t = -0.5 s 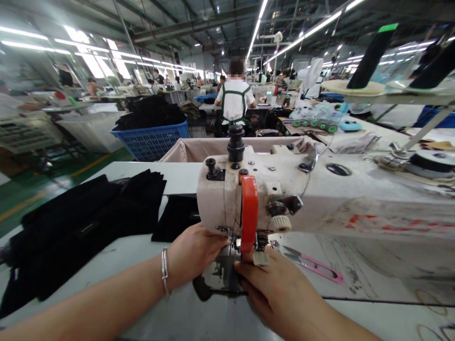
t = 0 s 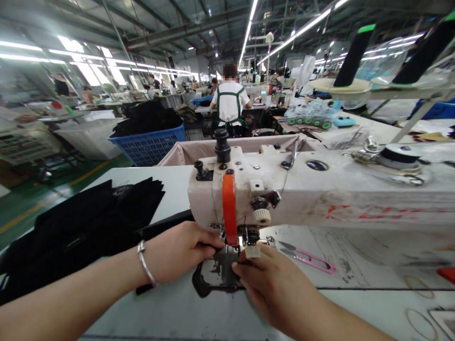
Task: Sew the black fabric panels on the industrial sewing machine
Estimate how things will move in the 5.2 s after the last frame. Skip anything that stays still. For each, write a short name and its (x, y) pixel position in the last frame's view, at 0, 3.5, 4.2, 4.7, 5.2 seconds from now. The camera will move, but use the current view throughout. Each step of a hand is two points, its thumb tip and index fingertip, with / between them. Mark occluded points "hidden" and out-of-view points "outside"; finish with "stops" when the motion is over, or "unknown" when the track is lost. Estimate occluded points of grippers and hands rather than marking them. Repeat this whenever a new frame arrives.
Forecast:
black fabric panel with zipper and label: (169, 230) (200, 302) (202, 265) (203, 246) (195, 224)
right hand: (245, 277)/(232, 273) outside unknown

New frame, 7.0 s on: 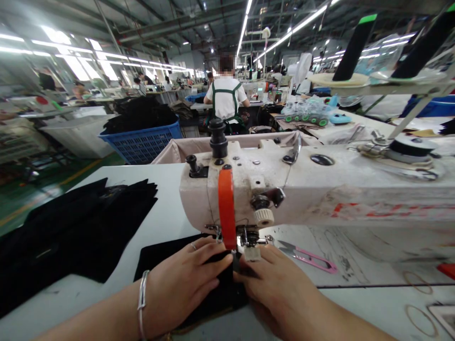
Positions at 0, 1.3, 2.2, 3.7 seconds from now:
black fabric panel with zipper and label: (186, 270) (175, 245) (175, 242) (177, 229)
left hand: (211, 279)/(235, 263) (220, 263)/(228, 254) (226, 261)/(232, 263) (224, 245)/(228, 250)
right hand: (245, 290)/(236, 284) (256, 258)/(246, 255) (242, 266)/(232, 269) (242, 252)/(230, 252)

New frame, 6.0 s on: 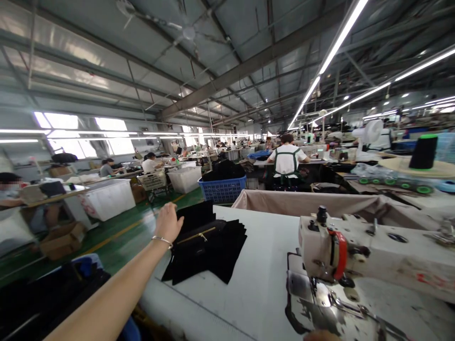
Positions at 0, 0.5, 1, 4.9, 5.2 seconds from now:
black fabric panel with zipper and label: (198, 248) (205, 244) (245, 310) (290, 303) (287, 305)
left hand: (186, 220)/(184, 212) (206, 232)/(206, 227) (222, 291)/(240, 256) (316, 259)/(317, 260) (305, 289)/(314, 287)

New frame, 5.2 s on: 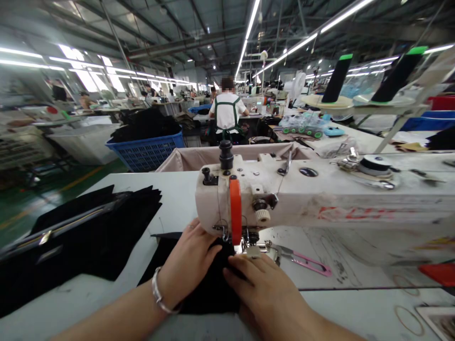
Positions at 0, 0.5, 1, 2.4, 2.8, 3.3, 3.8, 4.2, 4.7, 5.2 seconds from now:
black fabric panel with zipper and label: (196, 275) (186, 269) (185, 266) (183, 255) (185, 246) (185, 245) (183, 243) (181, 227) (177, 224) (168, 250)
left hand: (219, 245)/(229, 240) (213, 266)/(231, 255) (218, 260)/(235, 255) (212, 274)/(235, 271) (223, 274)/(236, 269) (225, 280)/(235, 276) (226, 280)/(235, 282) (223, 256)/(231, 258) (222, 243)/(230, 247) (222, 251)/(233, 251)
right hand: (232, 287)/(222, 270) (237, 285)/(223, 271) (237, 285)/(225, 268) (236, 322)/(232, 303) (237, 310)/(229, 299) (246, 291)/(243, 299) (246, 283)/(235, 285) (247, 279)/(233, 271) (243, 277)/(236, 280) (243, 283)/(235, 288)

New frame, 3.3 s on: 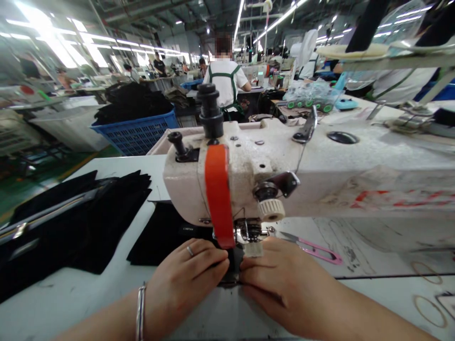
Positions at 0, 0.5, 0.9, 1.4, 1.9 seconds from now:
black fabric panel with zipper and label: (174, 237) (172, 234) (169, 216) (165, 213) (154, 242)
left hand: (220, 272)/(233, 266) (222, 272)/(232, 272) (219, 245)/(228, 247) (218, 232)/(227, 235) (218, 241)/(230, 240)
right hand: (245, 285)/(241, 292) (245, 275)/(232, 277) (246, 270)/(230, 262) (242, 268)/(233, 272) (241, 274)/(233, 280)

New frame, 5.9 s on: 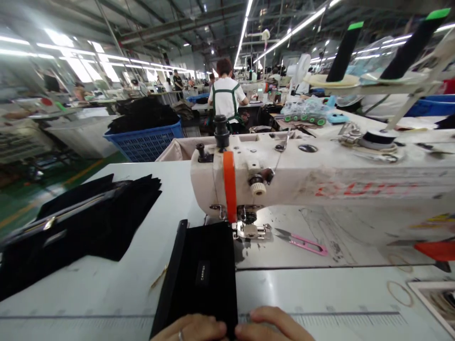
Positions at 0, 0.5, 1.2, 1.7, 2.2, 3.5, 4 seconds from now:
black fabric panel with zipper and label: hidden hidden (201, 220) (193, 201) (190, 197) (190, 259) (181, 232)

